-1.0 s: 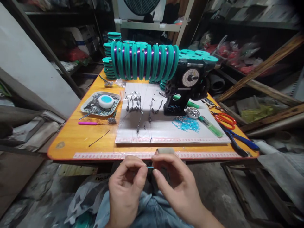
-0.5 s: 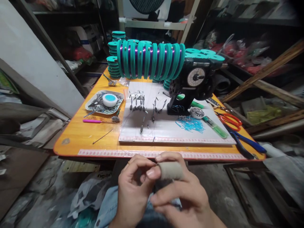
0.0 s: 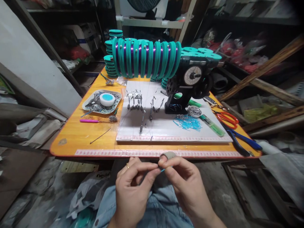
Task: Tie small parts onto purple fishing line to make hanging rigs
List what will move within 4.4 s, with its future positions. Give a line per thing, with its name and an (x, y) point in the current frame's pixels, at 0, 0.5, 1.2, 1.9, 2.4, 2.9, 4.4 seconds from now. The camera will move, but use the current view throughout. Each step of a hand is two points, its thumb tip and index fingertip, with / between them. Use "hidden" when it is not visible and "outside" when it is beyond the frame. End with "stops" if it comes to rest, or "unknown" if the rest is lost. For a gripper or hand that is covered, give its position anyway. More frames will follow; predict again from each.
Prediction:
small blue sleeve: (162, 170) (168, 168) (169, 167) (168, 168) (165, 170) (161, 172) hidden
left hand: (157, 168)/(158, 170) (158, 171)/(162, 172) (159, 173)/(162, 175) (158, 173)/(162, 175) (159, 176)/(164, 168) (155, 176)/(159, 174) (154, 166)/(158, 167)
right hand: (165, 167)/(164, 167) (166, 168)/(165, 170) (165, 169)/(163, 173) (164, 170)/(164, 172) (161, 171)/(161, 175) (161, 172)/(163, 172) (202, 108)/(197, 109)

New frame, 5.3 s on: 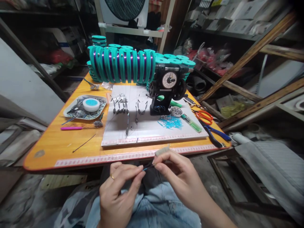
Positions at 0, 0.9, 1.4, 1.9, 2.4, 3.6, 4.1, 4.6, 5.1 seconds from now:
small blue sleeve: (144, 170) hidden hidden hidden hidden hidden hidden (135, 167) (131, 169)
left hand: (139, 171)/(143, 171) (133, 147)/(138, 149) (135, 139)/(138, 141) (131, 141)/(133, 142) (133, 141)/(135, 141) (135, 151)/(141, 152) (136, 162)/(139, 163) (131, 170)/(124, 162) (129, 174)/(124, 167)
right hand: (155, 163)/(155, 168) (164, 138)/(162, 140) (165, 137)/(162, 127) (143, 151)/(140, 139) (163, 149)/(161, 137) (155, 159)/(149, 145) (144, 163)/(140, 163) (140, 169)/(136, 171) (138, 169)/(127, 162)

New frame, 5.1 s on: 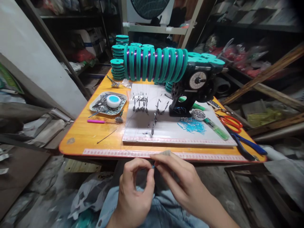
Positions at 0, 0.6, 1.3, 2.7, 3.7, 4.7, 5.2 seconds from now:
fishing line rig with dark sinker: (152, 131) (150, 133) (152, 132) (150, 131) (141, 129) (154, 130) (147, 132)
small blue sleeve: (153, 167) (155, 167) (149, 172) (140, 163) (137, 162) (135, 162) (134, 161)
left hand: (149, 172)/(146, 165) (155, 169)/(157, 167) (154, 174)/(146, 183) (143, 163)/(142, 169) (139, 163)/(139, 169) (138, 163)/(137, 165) (137, 163)/(136, 166)
right hand: (161, 169)/(150, 160) (163, 169)/(155, 169) (183, 122)/(175, 114) (179, 131)/(173, 124) (163, 120)/(158, 119) (191, 111)/(181, 117) (169, 143)/(166, 142)

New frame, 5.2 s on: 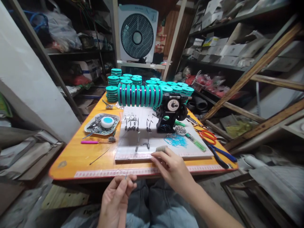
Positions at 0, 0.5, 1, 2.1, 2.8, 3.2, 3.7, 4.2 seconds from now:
fishing line rig with dark sinker: (137, 149) (131, 147) (135, 151) (141, 147) (142, 147) (150, 144) (154, 145) (158, 136)
small blue sleeve: (125, 177) (130, 179) (151, 181) hidden (151, 167) (151, 168) hidden hidden
thin purple line strand: hidden hidden hidden (161, 130) (159, 138) (158, 142) (162, 136) (167, 132)
left hand: (129, 178)/(128, 183) (133, 179)/(132, 185) (152, 180)/(151, 183) (153, 170)/(149, 177) (152, 168)/(150, 174) (151, 169)/(150, 174) (149, 172)/(153, 174) (155, 173)/(156, 178)
right hand: (156, 158)/(154, 157) (162, 149)/(164, 141) (161, 207)/(152, 192) (157, 162)/(150, 165) (160, 166)/(156, 166) (154, 175)/(152, 178) (161, 168)/(152, 172) (154, 158)/(147, 160)

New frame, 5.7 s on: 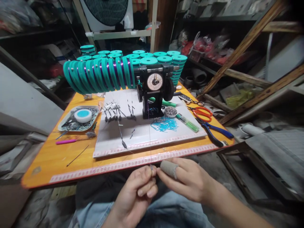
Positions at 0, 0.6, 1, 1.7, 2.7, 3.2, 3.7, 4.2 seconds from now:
fishing line rig with dark sinker: (124, 144) (120, 148) (130, 138) (120, 148) (127, 146) (132, 142) (129, 144) (132, 141)
thin purple line strand: (150, 136) (148, 135) (145, 134) (141, 122) (143, 124) (144, 119) (145, 124) (146, 118)
left hand: (153, 169)/(155, 172) (145, 175)/(149, 179) (140, 174)/(146, 180) (135, 168)/(129, 177) (141, 172)/(137, 182) (135, 169)/(139, 171) (139, 172)/(137, 181) (139, 172)/(146, 177)
right hand: (164, 175)/(157, 174) (163, 180)/(156, 185) (158, 177)/(146, 182) (143, 166)/(130, 171) (147, 167)/(136, 172) (136, 159)/(132, 163) (144, 179)/(145, 181) (136, 152)/(133, 157)

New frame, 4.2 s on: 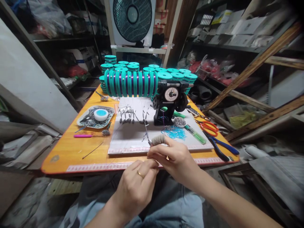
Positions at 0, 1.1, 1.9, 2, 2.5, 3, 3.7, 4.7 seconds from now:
small blue sleeve: hidden hidden hidden hidden (158, 170) (158, 171) hidden (150, 161)
thin purple line strand: (164, 124) (162, 130) (163, 130) (162, 130) (163, 127) (163, 130) (162, 129) (161, 127)
left hand: (154, 171)/(161, 176) (157, 167)/(151, 179) (157, 169)/(152, 180) (157, 169)/(153, 181) (156, 171)/(155, 179) (158, 170)/(155, 180) (145, 168)/(150, 171) (152, 162)/(154, 165)
right hand: (154, 152)/(150, 157) (158, 179)/(158, 176) (157, 183)/(156, 179) (155, 182)/(154, 180) (162, 164)/(156, 167) (158, 176)/(156, 175) (157, 169)/(149, 167) (156, 162)/(153, 159)

